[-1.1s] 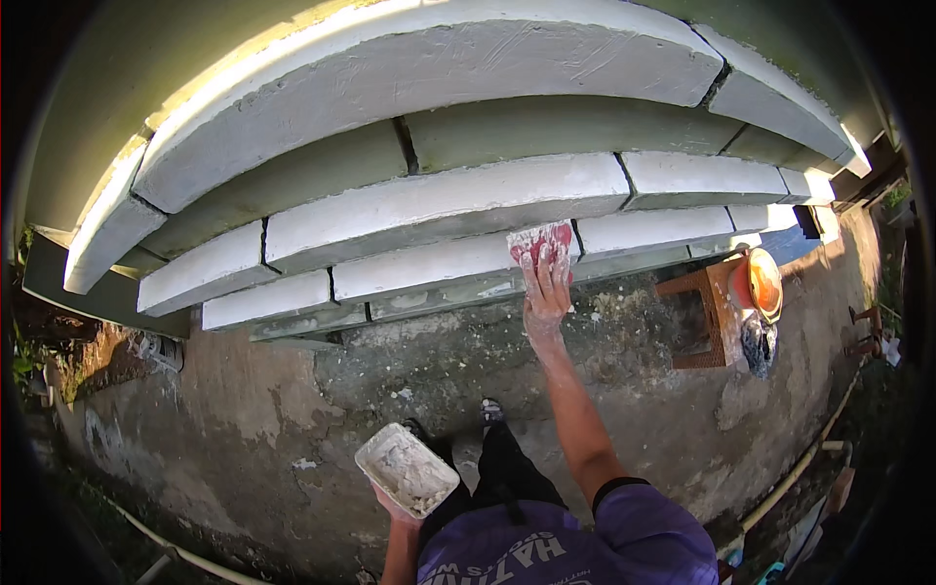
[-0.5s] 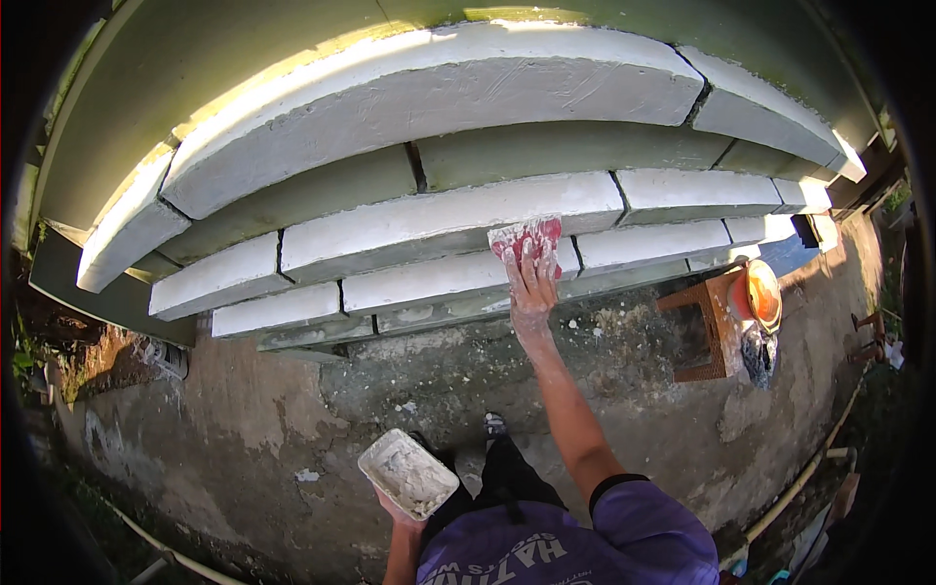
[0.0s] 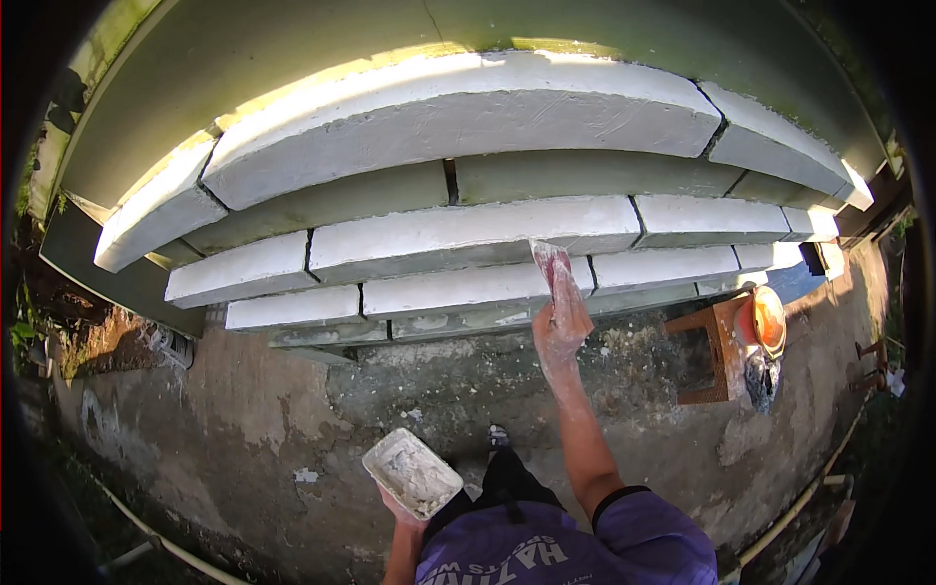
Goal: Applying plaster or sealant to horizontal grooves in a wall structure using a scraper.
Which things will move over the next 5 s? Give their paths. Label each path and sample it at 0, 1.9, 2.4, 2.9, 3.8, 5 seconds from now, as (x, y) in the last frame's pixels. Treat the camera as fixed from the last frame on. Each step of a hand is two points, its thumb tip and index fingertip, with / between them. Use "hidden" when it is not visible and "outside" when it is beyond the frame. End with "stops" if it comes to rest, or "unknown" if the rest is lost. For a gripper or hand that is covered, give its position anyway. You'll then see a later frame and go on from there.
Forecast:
red plaster scraper: (551, 268) (433, 283) (485, 274) (386, 291) (462, 298) (340, 312)
rectangular plastic plaster tub: (412, 472) (371, 480) (338, 475) (319, 467) (289, 454) (311, 450)
left hand: (371, 475)/(398, 450) (331, 481)/(359, 456) (303, 473)/(329, 452) unknown
right hand: (549, 299)/(557, 270) (427, 310)/(418, 286) (470, 296)/(488, 276) (392, 319)/(397, 294) (439, 298)/(458, 283) (355, 337)/(346, 311)

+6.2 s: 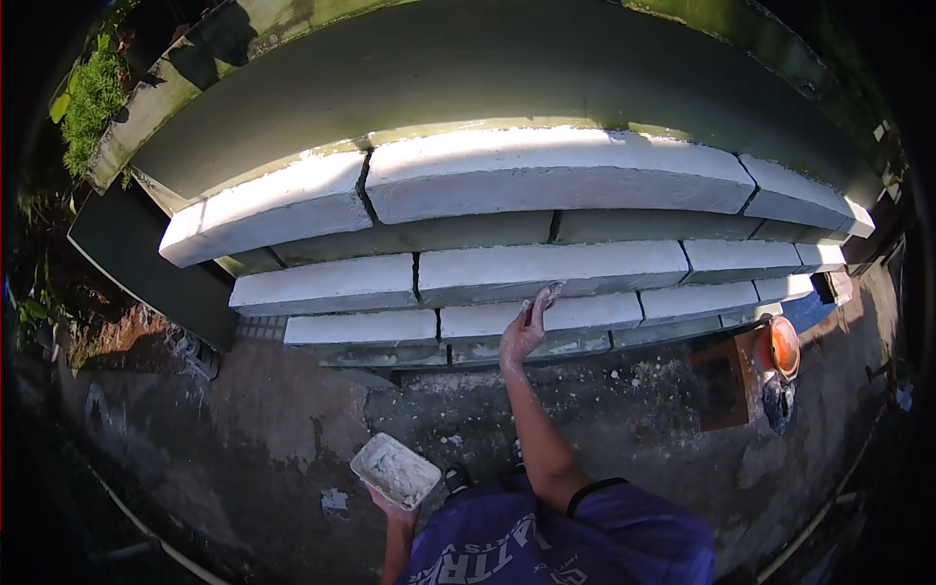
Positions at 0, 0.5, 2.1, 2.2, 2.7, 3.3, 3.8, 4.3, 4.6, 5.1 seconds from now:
red plaster scraper: (544, 300) (550, 316) (605, 335) (613, 329) (572, 323) (583, 298) (635, 296) (608, 311) (608, 296) (581, 312)
rectangular plastic plaster tub: (395, 469) (381, 475) hidden (401, 478) (407, 485) (415, 475) (411, 481) (406, 472) (412, 470) (401, 467)
right hand: (525, 310)/(542, 290) (542, 338)/(547, 318) (593, 341)/(604, 327) (607, 329)/(613, 322) (579, 333)/(585, 319) (565, 309)/(585, 292) (615, 308)/(629, 294) (600, 332)/(611, 312) (593, 308)/(607, 291) (579, 340)/(585, 314)

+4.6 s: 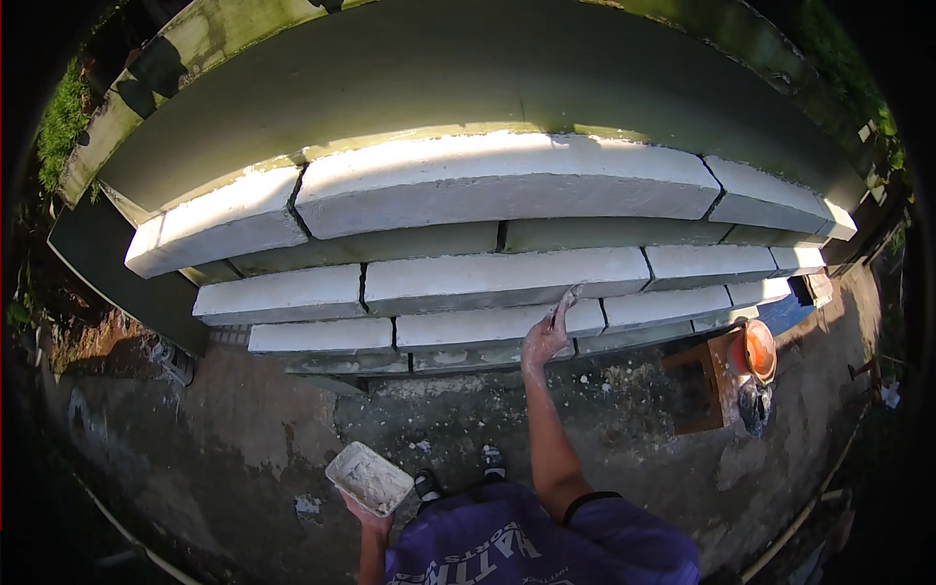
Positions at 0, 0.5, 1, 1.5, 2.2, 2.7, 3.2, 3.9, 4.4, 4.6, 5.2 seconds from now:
red plaster scraper: (565, 304) (534, 322) (486, 315) (592, 334) (517, 347) (486, 310) (591, 320) (544, 322) (574, 325) (511, 300) (585, 321)
rectangular plastic plaster tub: (369, 478) (358, 476) (367, 471) (363, 485) (360, 480) (365, 469) (358, 486) (356, 488) (362, 480) (365, 479) (351, 491)
left hand: (337, 483)/(354, 461) (325, 481)/(345, 457) (333, 480)/(352, 455) (347, 491)/(350, 470) (333, 485)/(346, 463) (331, 475)/(348, 452) (331, 496)/(344, 474) (330, 499)/(343, 478) (330, 488)/(348, 466) (332, 486)/(351, 464) (324, 501)/(336, 476)
right hand: (548, 317)/(563, 300) (533, 350)/(538, 324) (476, 341)/(483, 313) (576, 353)/(592, 332) (517, 365)/(522, 346) (479, 336)/(484, 308) (582, 325)/(595, 316) (538, 333)/(551, 324) (552, 331)/(565, 317) (490, 316)/(508, 296) (563, 328)/(580, 315)

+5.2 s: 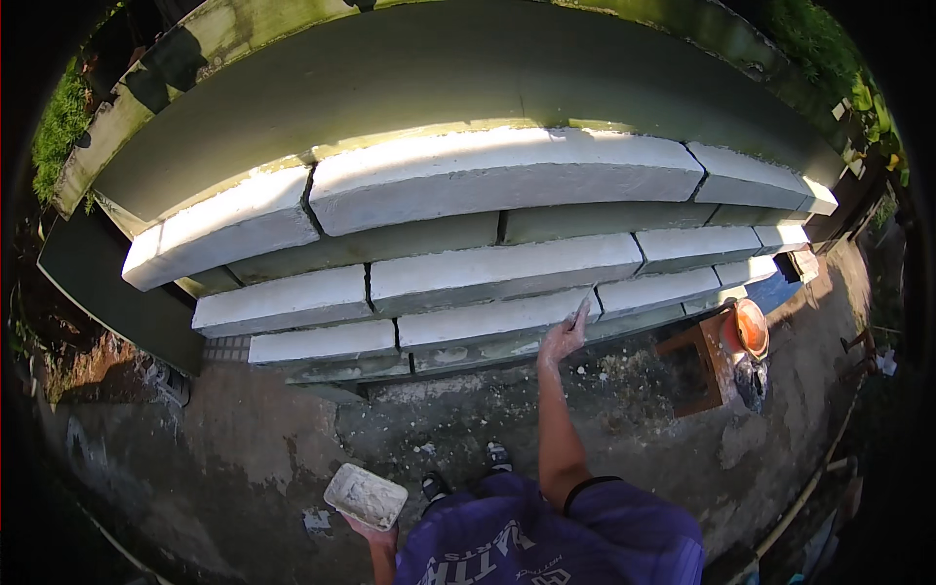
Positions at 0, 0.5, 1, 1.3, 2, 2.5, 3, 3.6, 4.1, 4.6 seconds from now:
red plaster scraper: (584, 307) (400, 355) (482, 303) (441, 349) (515, 314) (538, 296) (521, 325) (418, 320) (545, 297) (431, 352)
rectangular plastic plaster tub: (366, 496) (362, 487) (359, 497) (345, 495) (334, 473) (325, 459) hidden hidden hidden (332, 487)
left hand: (340, 507)/(349, 481) (333, 498)/(346, 474) (335, 510)/(345, 486) (318, 504)/(332, 479) (305, 479)/(322, 460) (299, 465)/(310, 446) unknown
right hand: (563, 316)/(578, 302) (411, 368)/(409, 350) (458, 316)/(475, 298) (441, 355)/(449, 340) (514, 324)/(527, 317) (524, 305)/(541, 293) (516, 340)/(526, 326) (408, 342)/(418, 317) (522, 319)/(539, 299) (432, 364)/(434, 339)

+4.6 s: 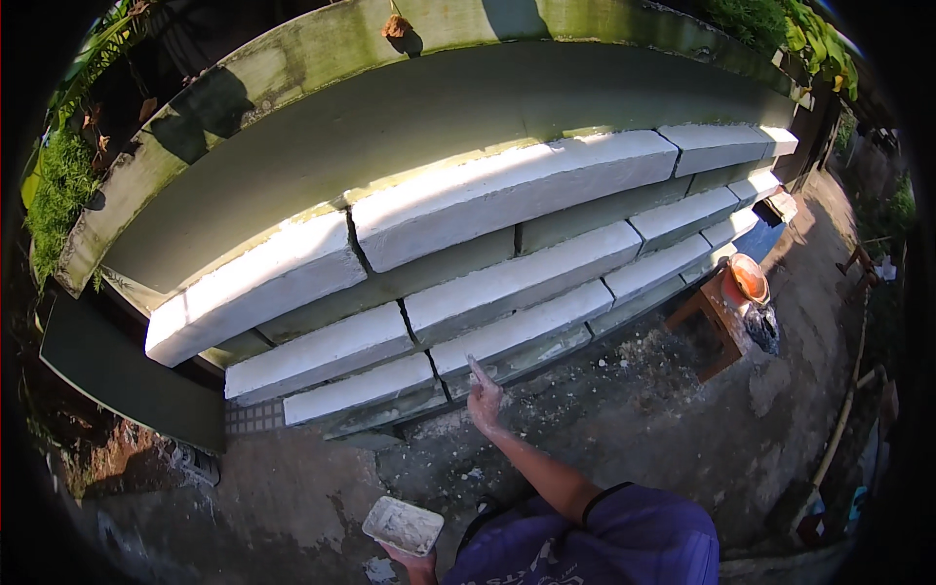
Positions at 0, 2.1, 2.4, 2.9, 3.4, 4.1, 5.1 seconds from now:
red plaster scraper: (475, 370) (451, 433) (462, 445) (494, 424) (510, 427) (512, 421) (429, 481)
rectangular plastic plaster tub: (402, 525) (433, 458) (461, 449) (486, 433) (490, 433) (457, 454) (429, 476)
left hand: (376, 538)/(386, 515) (389, 470)/(416, 441) (415, 457)/(446, 431) (443, 439)/(468, 413) (449, 453)/(470, 419) (435, 489)/(433, 457) (439, 515)/(433, 477)
right hand: (479, 381)/(475, 356) (446, 426)/(440, 416) (456, 438)/(449, 427) (491, 410)/(481, 405) (507, 414)/(497, 408) (516, 406)/(510, 395) (435, 495)/(429, 479)

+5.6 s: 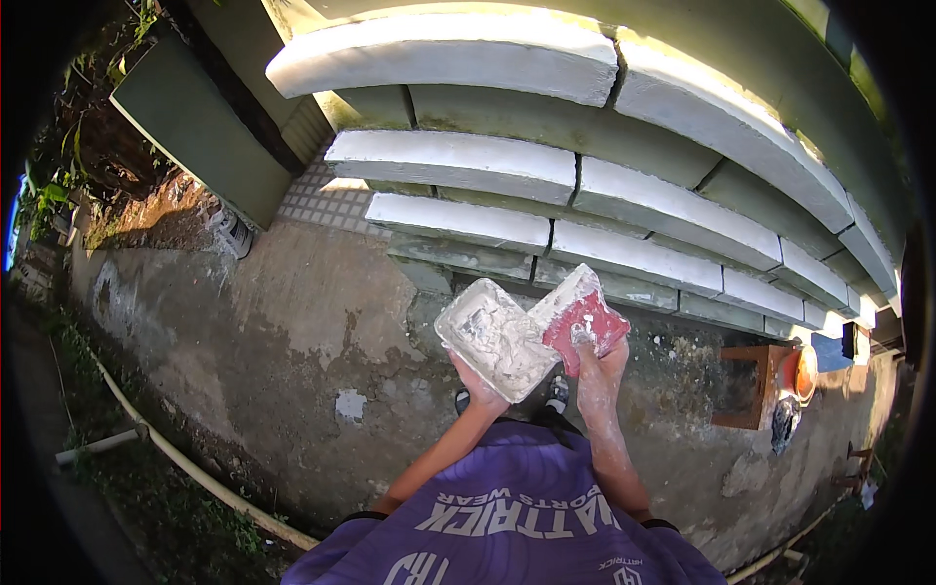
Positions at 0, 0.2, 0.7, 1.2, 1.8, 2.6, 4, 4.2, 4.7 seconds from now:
red plaster scraper: (579, 316) (609, 307) (644, 254) (582, 222) (581, 213) (586, 238) (638, 244) (657, 229) (669, 238)
rectangular plastic plaster tub: (496, 341) (500, 336) (460, 369) (426, 394) (427, 377) (431, 378) (439, 382) (451, 358) (455, 353)
left hand: (445, 346)/(480, 312) (453, 330)/(494, 311) (422, 370)/(452, 346) (390, 398)/(414, 374) (390, 375)/(417, 355) (393, 376)/(421, 356) (398, 381)/(430, 358) (404, 356)/(441, 330) (404, 362)/(447, 323)
right hand: (577, 336)/(586, 315) (615, 322)/(621, 302) (626, 264)/(628, 258) (563, 235)/(585, 217) (569, 232)/(597, 209) (571, 259)/(590, 236) (620, 262)/(644, 245) (638, 234)/(668, 219) (650, 248)/(680, 227)

